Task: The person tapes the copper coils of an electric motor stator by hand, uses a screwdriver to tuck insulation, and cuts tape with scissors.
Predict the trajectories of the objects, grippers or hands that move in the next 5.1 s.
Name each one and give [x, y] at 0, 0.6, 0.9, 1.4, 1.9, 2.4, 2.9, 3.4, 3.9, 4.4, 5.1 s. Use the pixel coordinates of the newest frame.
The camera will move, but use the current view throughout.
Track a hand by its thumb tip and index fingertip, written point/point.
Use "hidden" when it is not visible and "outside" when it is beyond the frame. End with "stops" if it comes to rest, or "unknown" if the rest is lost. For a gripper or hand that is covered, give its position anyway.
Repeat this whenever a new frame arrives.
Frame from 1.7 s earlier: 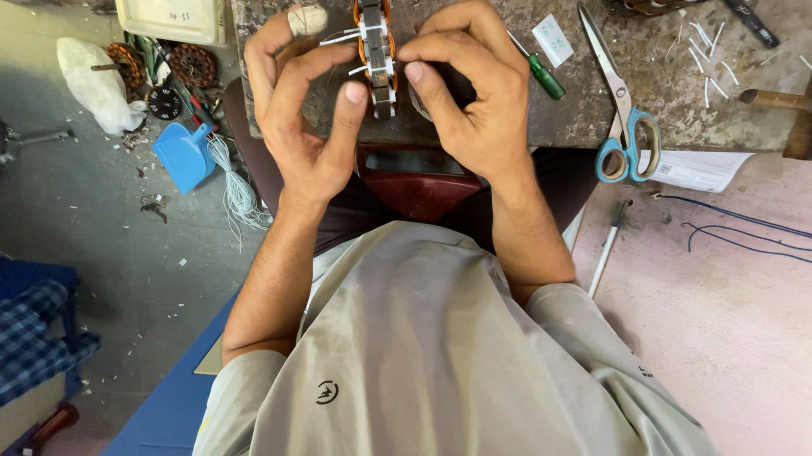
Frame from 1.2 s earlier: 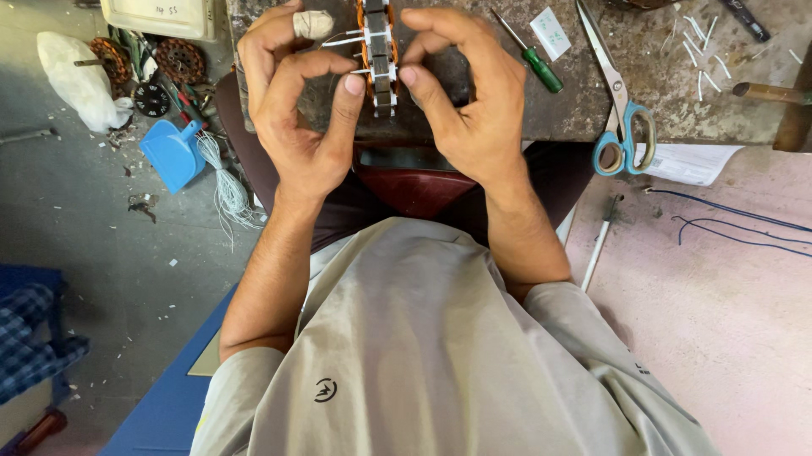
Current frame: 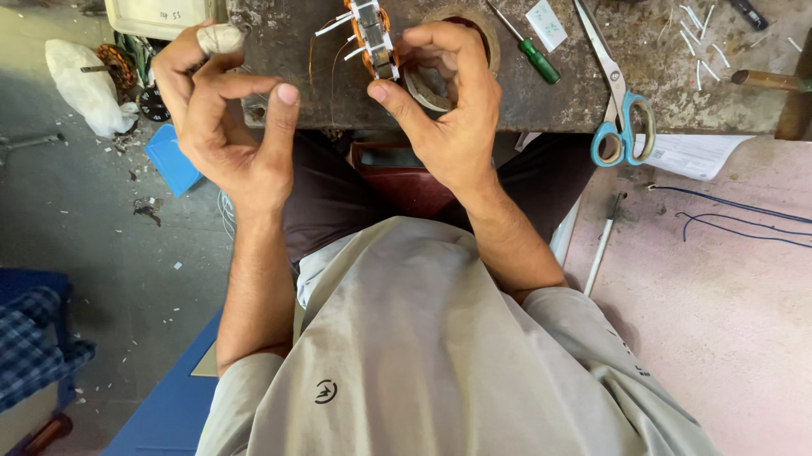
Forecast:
copper-wound stator with white sleeves: [373, 35] [366, 37] [368, 34] [372, 39] [376, 40] [374, 43] [379, 42] [375, 38] [376, 43] [386, 56] [455, 48]
left hand: [299, 83]/[271, 79] [336, 78]/[329, 70] [338, 75]/[331, 78] [323, 80]/[343, 56] [344, 63]/[330, 63] [336, 56]/[299, 45] [333, 47]/[326, 29] [318, 51]/[319, 43] [295, 100]/[247, 68] [361, 154]/[367, 102] [409, 99]/[382, 18]
right hand: [373, 87]/[412, 40] [366, 95]/[401, 52] [366, 92]/[402, 48] [362, 93]/[397, 39] [353, 84]/[386, 27] [367, 106]/[411, 28] [368, 107]/[408, 26] [362, 101]/[397, 21] [364, 113]/[425, 3] [391, 119]/outside [392, 93]/[542, 26]

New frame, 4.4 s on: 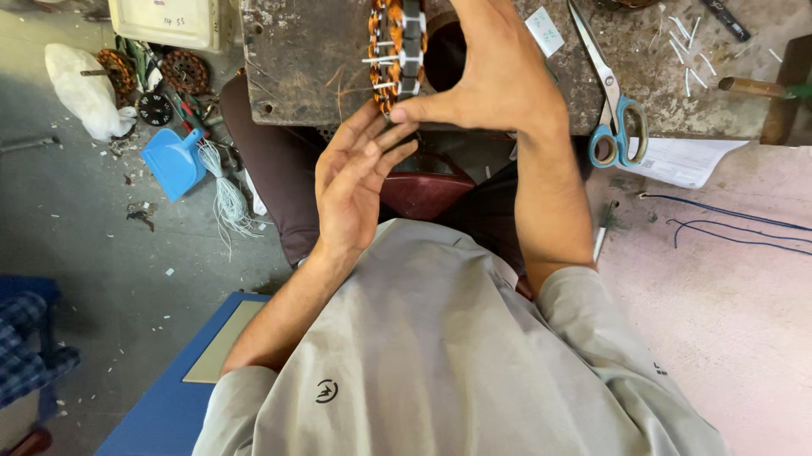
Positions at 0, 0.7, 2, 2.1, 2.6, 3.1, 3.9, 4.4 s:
copper-wound stator with white sleeves: [397, 53] [463, 44] [446, 52] [444, 54] [428, 53] [424, 55] [428, 52] [421, 53]
left hand: [371, 145]/[377, 99] [418, 93]/[396, 16] [413, 102]/[435, 66] [417, 105]/[435, 62] [422, 75]/[409, 71] [426, 94]/[434, 67] [428, 83]/[433, 73] [428, 98]/[427, 75]
right hand: [400, 114]/outside [403, 86]/[545, 21] [464, 115]/[449, 103] [465, 109]/[455, 100] [452, 106]/[440, 96] [465, 107]/[463, 92] [563, 89]/[535, 68] [446, 98]/[428, 86]

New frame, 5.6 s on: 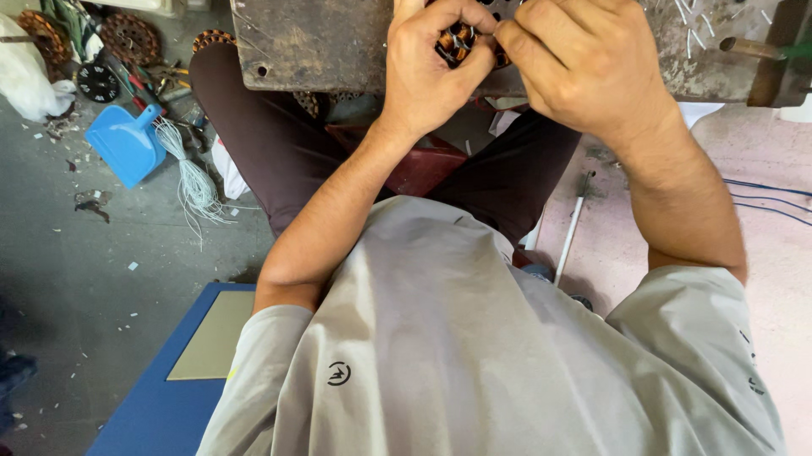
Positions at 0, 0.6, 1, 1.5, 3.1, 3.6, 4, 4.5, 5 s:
copper-wound stator with white sleeves: [472, 25] [467, 34] [471, 32] [482, 22] [486, 12] [492, 6] [494, 7] [495, 10] [501, 5]
left hand: [484, 39]/[484, 30] [485, 38]/[488, 32] [492, 41]/[488, 34] [490, 37]/[491, 24] [492, 38]/[491, 26] [496, 44]/[497, 32] [497, 47]/[500, 33] [499, 48]/[500, 34] [526, 49]/[530, 31]
right hand: [529, 44]/[518, 35] [541, 50]/[523, 46] [534, 44]/[521, 39] [540, 41]/[532, 34] [532, 28]/[532, 10] [530, 48]/[539, 32] [529, 32]/[538, 23] [523, 63]/[534, 49] [570, 54]/[574, 47]

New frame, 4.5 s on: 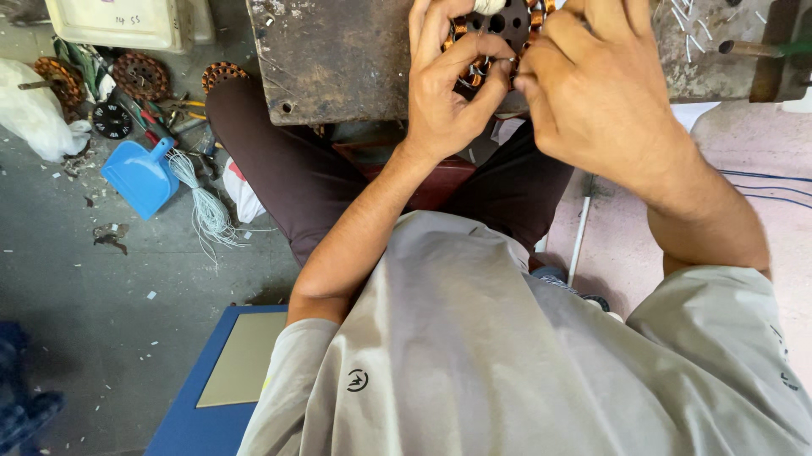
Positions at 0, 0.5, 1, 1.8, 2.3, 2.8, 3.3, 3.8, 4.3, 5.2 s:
copper-wound stator with white sleeves: [496, 30] [503, 28] [503, 25] [506, 25] [506, 26] [505, 23] [500, 22] [499, 25] [504, 15] hidden
left hand: [501, 65]/[502, 53] [529, 67]/[532, 51] [532, 52]/[534, 36] [542, 66]/[547, 57] [537, 64]/[546, 53] [539, 62]/[545, 53] [536, 63]/[540, 57] [536, 70]/[538, 63] [474, 12]/outside outside/[429, 13]
right hand: [526, 81]/[537, 67] [571, 70]/[575, 63] [570, 87]/[581, 83] [577, 54]/[588, 51] [569, 69]/[580, 67] [566, 78]/[575, 77] [556, 70]/[570, 71] [585, 39]/[590, 36] [497, 116]/outside unknown

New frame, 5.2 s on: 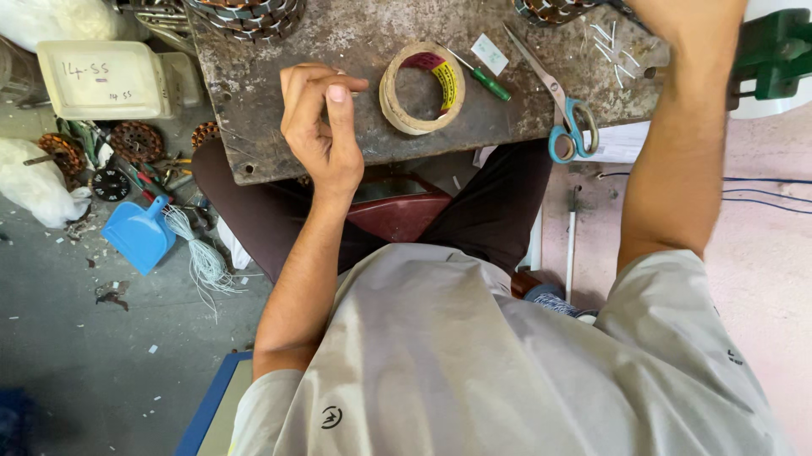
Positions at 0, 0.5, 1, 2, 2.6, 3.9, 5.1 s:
copper-wound stator: [207, 133] [207, 133] [207, 133] [207, 133] [119, 187] [273, 235] [235, 197]
left hand: [342, 83]/[360, 88] [349, 78]/[364, 90] [350, 86]/[353, 85] [232, 205]/[193, 198] [224, 181]/[199, 166] [301, 260]/[323, 191] [320, 224]/[213, 85]

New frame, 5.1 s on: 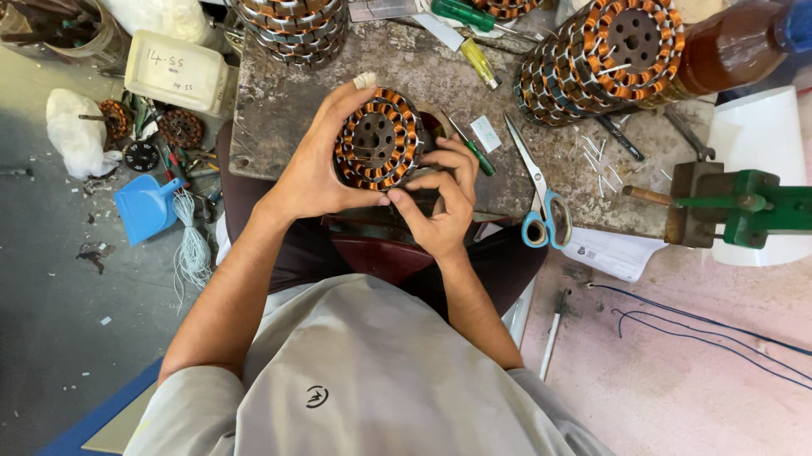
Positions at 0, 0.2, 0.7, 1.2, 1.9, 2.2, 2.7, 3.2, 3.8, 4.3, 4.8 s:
copper-wound stator: [378, 139] [371, 133] [365, 132] [359, 128] [356, 124] [359, 124] [348, 126] [337, 122] [346, 121] [348, 123] [354, 125]
green-handled screwdriver: [473, 148] [473, 148] [473, 148] [463, 140] [448, 128] [451, 135] [426, 128] stops
left hand: [386, 197]/[370, 90] [387, 195]/[363, 89] [377, 190]/[361, 96] [379, 188]/[358, 94] [381, 187]/[361, 99] [358, 143]/[347, 138] [344, 107]/[328, 104] [340, 105]/[341, 85] [369, 114]/[366, 106] [363, 120]/[359, 115] [358, 116]/[353, 109]
right hand: [381, 182]/[406, 176] [391, 176]/[419, 158] [376, 149]/[376, 139] [378, 149]/[377, 140] [455, 149]/[460, 144] [458, 158]/[466, 152] [377, 118]/[388, 93] [355, 116]/[359, 104] [365, 113]/[376, 107] [368, 115]/[376, 108] [490, 86]/[476, 83]

